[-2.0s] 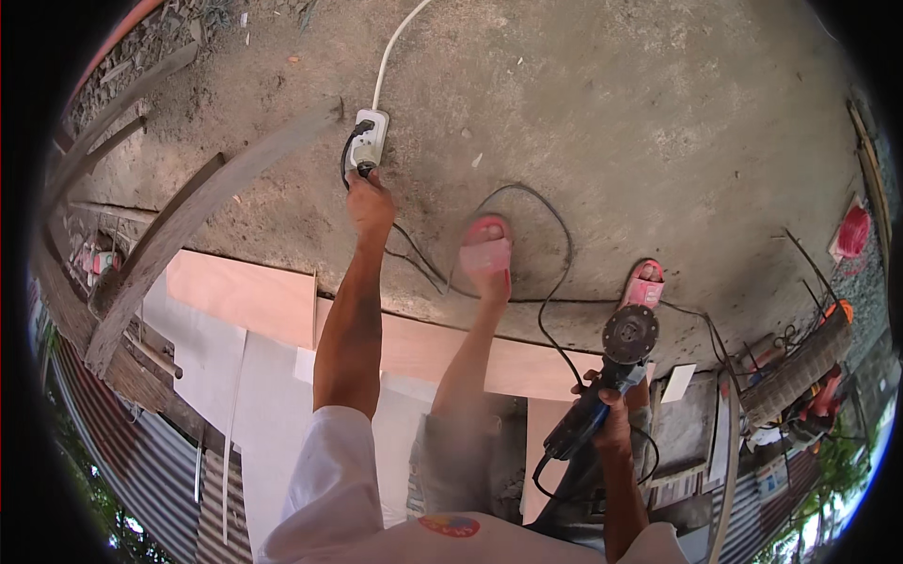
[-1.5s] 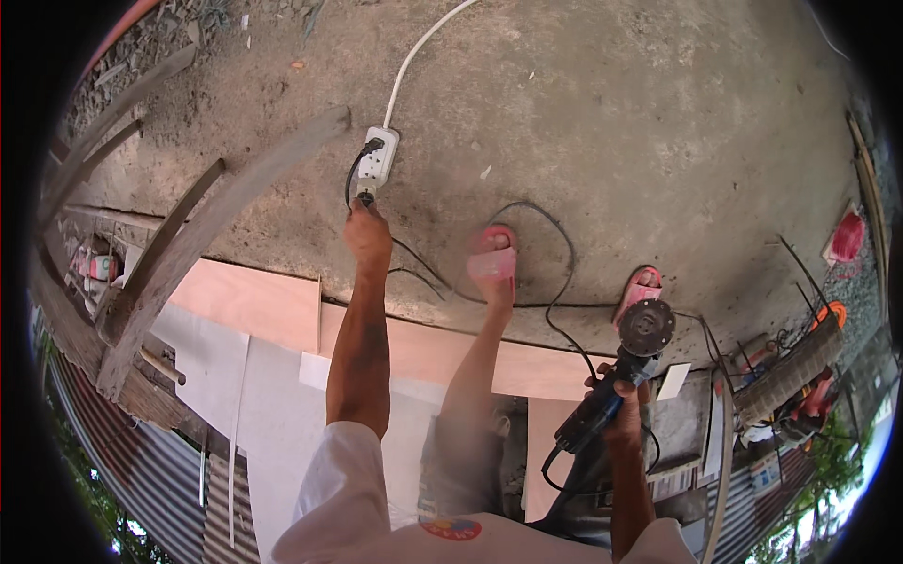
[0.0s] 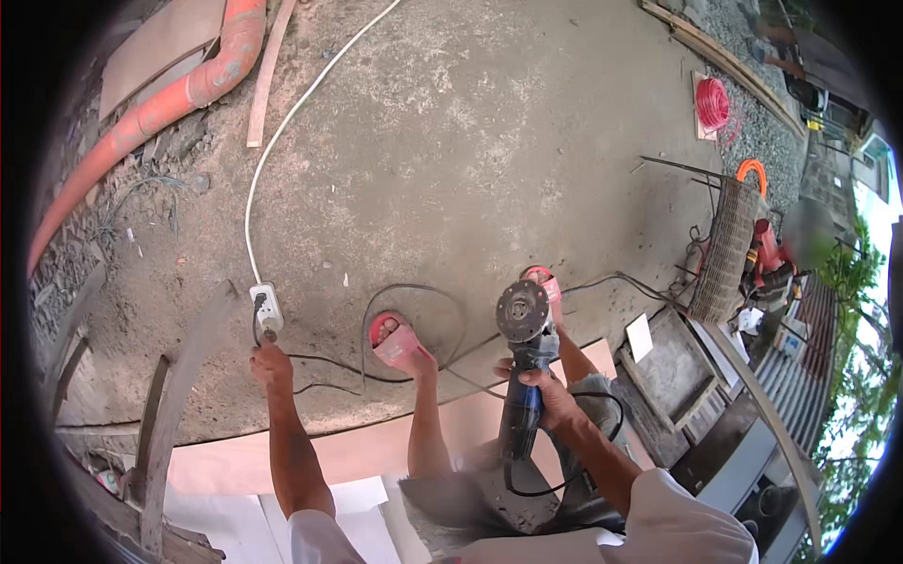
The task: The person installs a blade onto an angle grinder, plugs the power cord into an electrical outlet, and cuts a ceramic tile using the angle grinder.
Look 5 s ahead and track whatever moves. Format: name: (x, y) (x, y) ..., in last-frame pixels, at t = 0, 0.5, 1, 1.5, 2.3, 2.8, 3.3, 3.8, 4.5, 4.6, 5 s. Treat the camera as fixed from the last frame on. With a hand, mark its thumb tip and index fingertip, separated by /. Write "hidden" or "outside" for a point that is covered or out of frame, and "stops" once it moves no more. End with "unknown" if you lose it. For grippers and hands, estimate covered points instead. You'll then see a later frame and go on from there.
blue and black angle grinder: (526, 369) (460, 531) outside outside hidden (102, 425) outside outside (388, 557) (394, 553) (424, 533)
left hand: (276, 346)/(267, 344) outside/(505, 529) outside outside unknown
right hand: (521, 380)/(510, 363) (480, 556)/(433, 501) (760, 311)/(742, 304) (795, 181)/(767, 167) (574, 328)/(560, 292) (643, 338)/(616, 339) (707, 328)/(699, 326) (684, 415)/(671, 409) (617, 486)/(603, 474) (619, 481)/(605, 471) (624, 478)/(611, 471)

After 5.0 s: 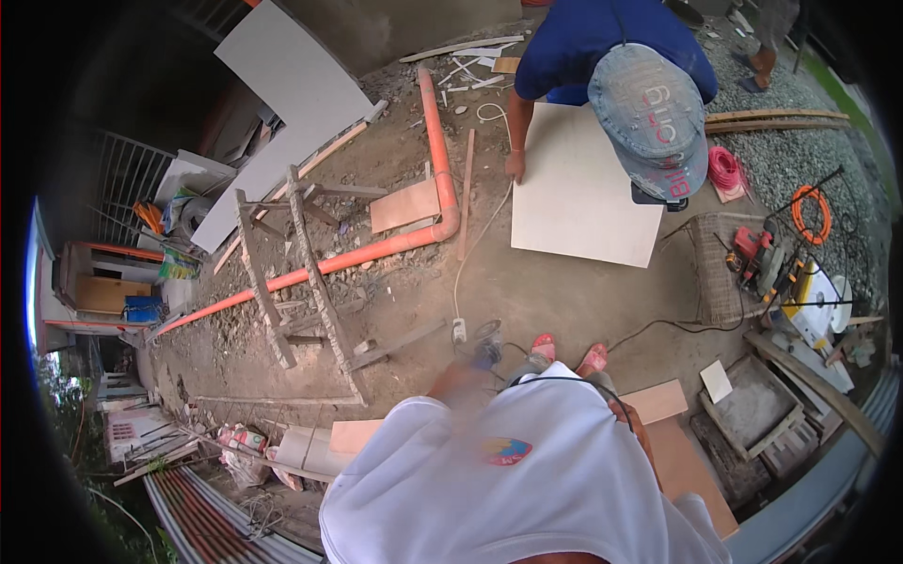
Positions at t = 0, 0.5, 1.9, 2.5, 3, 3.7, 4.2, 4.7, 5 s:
blue and black angle grinder: (484, 355) (491, 357) hidden hidden (599, 449) (512, 387) (490, 380) (519, 348) (546, 347)
left hand: (482, 376)/(473, 375) (488, 377)/(478, 377) (470, 337)/(463, 337) (454, 354)/(449, 357) (427, 363)/(421, 367) (438, 212)/(434, 215) (438, 207)/(432, 209) (495, 197)/(494, 194) (512, 203)/(508, 199)
right hand: (634, 427)/(632, 430) (623, 414)/(622, 415) (563, 481)/(561, 487) (604, 453)/(611, 459) (595, 447)/(606, 454) (502, 383)/(507, 401) (479, 373)/(489, 393) (520, 343)/(519, 355) (544, 347)/(542, 350)

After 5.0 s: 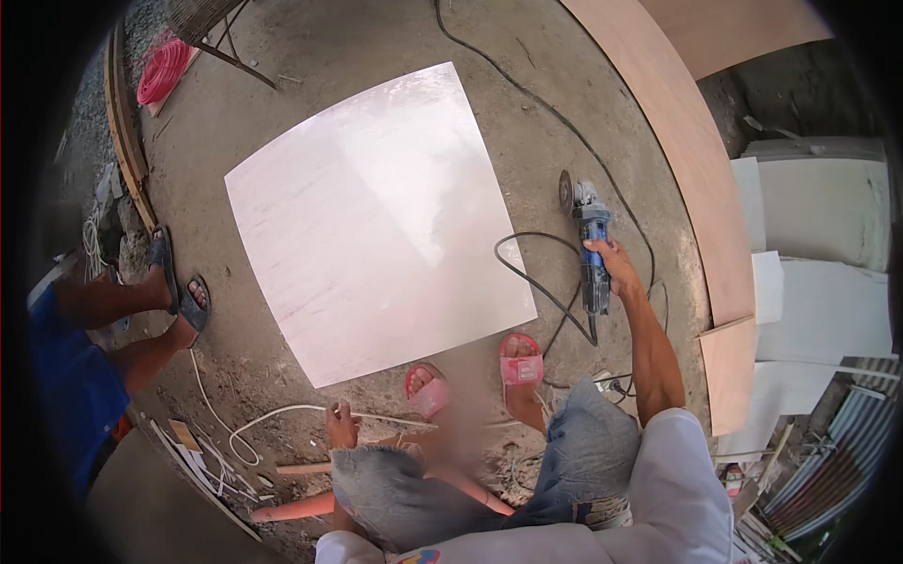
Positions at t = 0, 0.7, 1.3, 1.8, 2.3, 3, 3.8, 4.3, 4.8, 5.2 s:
blue and black angle grinder: (593, 240) (585, 225) (585, 225) (585, 225) (585, 225) (590, 218) (648, 120) (316, 224) (291, 239) (287, 203)
large white ceramic tile: (381, 226) (377, 227) (379, 220) (379, 188) (372, 188) (378, 178) stops
left hand: (342, 401)/(340, 403) (351, 369)/(364, 370) (357, 364)/(365, 365) (360, 336)/(359, 333) (348, 293)/(300, 275) (463, 326)/(450, 300) (494, 198)/(498, 189) (302, 224)/(318, 213) (278, 224)/(300, 216) (281, 183)/(295, 185)
right hand: (591, 243)/(593, 241) (622, 222)/(620, 234) (517, 311)/(504, 317) (528, 263)/(510, 271) (479, 219)/(483, 182) (574, 254)/(593, 246) (648, 197)/(683, 165) (345, 308)/(350, 289) (333, 273)/(319, 268) (319, 249)/(310, 240)

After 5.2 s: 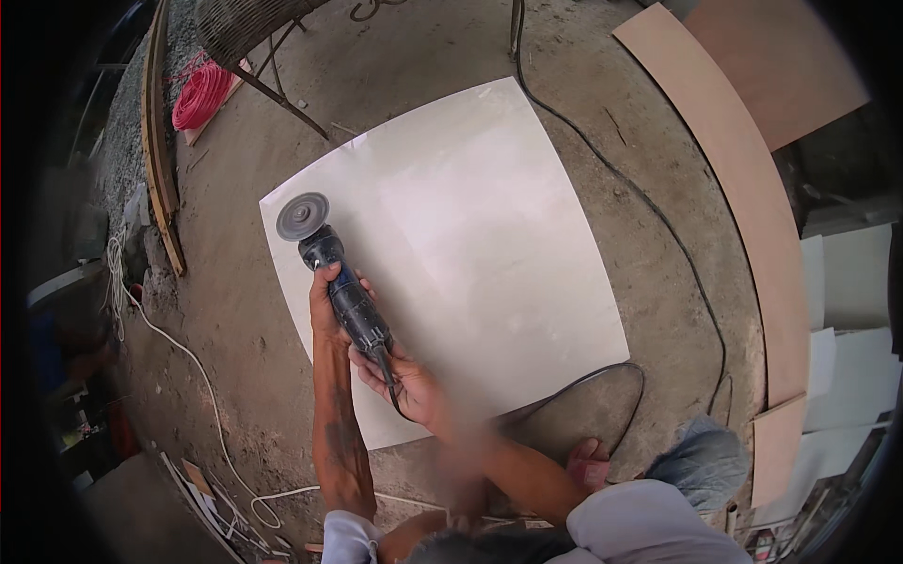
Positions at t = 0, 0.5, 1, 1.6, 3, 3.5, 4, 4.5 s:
blue and black angle grinder: (339, 282) (358, 189) (359, 168) (361, 168) (361, 162) (363, 163) (364, 170) (363, 172)
left hand: (334, 261)/(350, 263) (372, 189)/(354, 198) (370, 159)/(351, 169) (371, 161)/(352, 170) (372, 150)/(340, 163) (370, 148)/(341, 164) (371, 154)/(347, 174) (371, 152)/(345, 171)
right hand: (380, 348)/(368, 333) (357, 268)/(384, 239) (354, 238)/(382, 217) (354, 238)/(382, 216) (351, 227)/(380, 218) (352, 228)/(381, 220) (356, 235)/(385, 225) (356, 237)/(385, 231)

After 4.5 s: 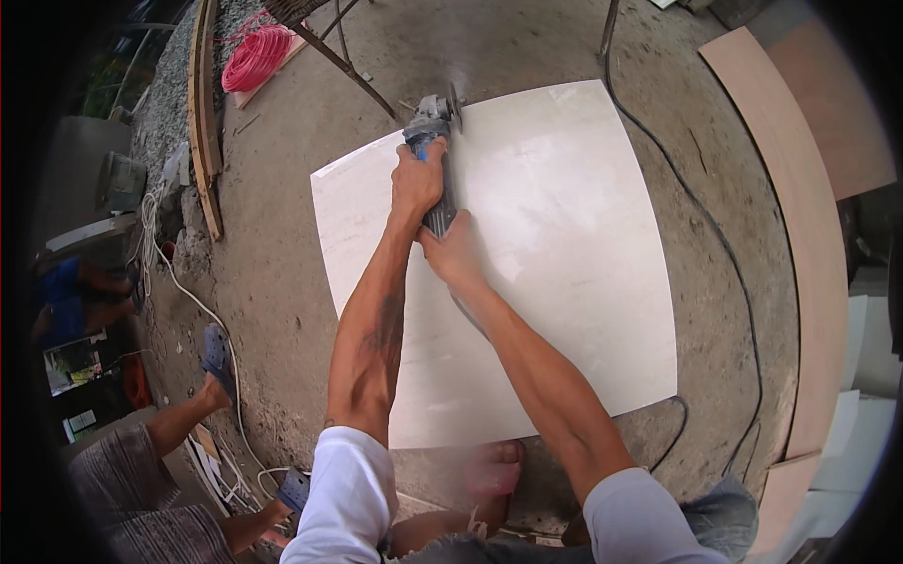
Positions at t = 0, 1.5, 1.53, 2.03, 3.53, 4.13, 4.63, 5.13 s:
blue and black angle grinder: (430, 158) (431, 165) (430, 166) (431, 177) (433, 191) (432, 200) (403, 280) (411, 310)
left hand: (443, 138)/(410, 154) (437, 145)/(411, 163) (437, 143)/(411, 162) (437, 157)/(408, 175) unknown
right hand: (416, 228)/(447, 225) (417, 238)/(449, 230) (417, 237)/(449, 229) (419, 252)/(449, 244) (419, 266)/(448, 260) (419, 279)/(447, 271) (592, 268)/(618, 238) (590, 313)/(612, 276)

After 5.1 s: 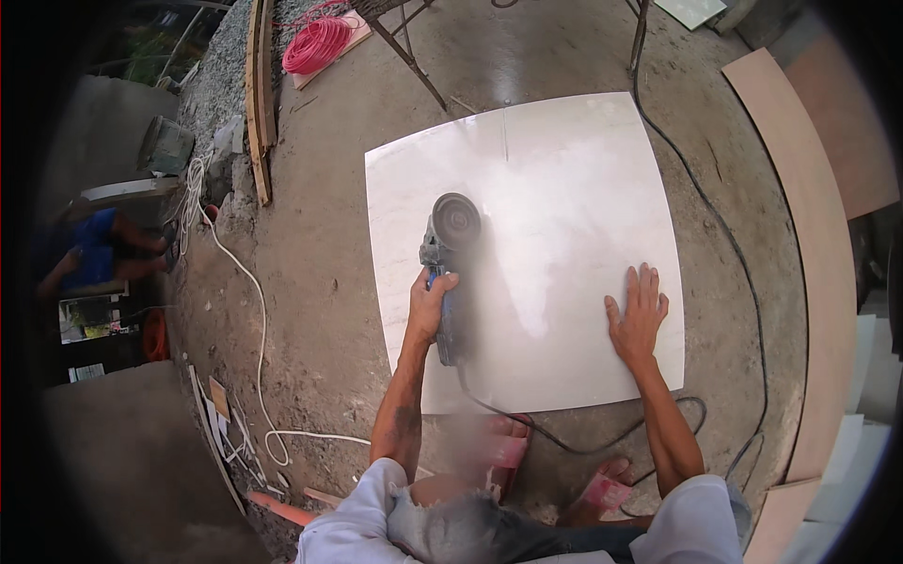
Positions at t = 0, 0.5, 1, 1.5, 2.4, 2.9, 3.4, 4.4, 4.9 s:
blue and black angle grinder: (446, 279) (363, 301) (364, 348) (369, 343) (388, 339) (384, 357) (432, 293) (505, 181) (504, 179)
large white ceramic tile: (525, 251) (525, 251) (530, 256) (532, 251) (545, 254) stops
left hand: (452, 276)/(452, 271) (354, 296)/(379, 296) (356, 337)/(370, 330) (363, 329)/(380, 322) (384, 328)/(391, 328) (381, 347)/(398, 341) (429, 265)/(437, 275) (517, 168)/(488, 182) (514, 163)/(484, 182)
right hand: (607, 301)/(629, 267) (439, 270)/(439, 245) (665, 262)/(690, 245) (671, 346)/(685, 350) (684, 346)/(691, 322) (595, 296)/(604, 256) (590, 335)/(592, 302) (480, 244)/(514, 225) (479, 245)/(514, 224)

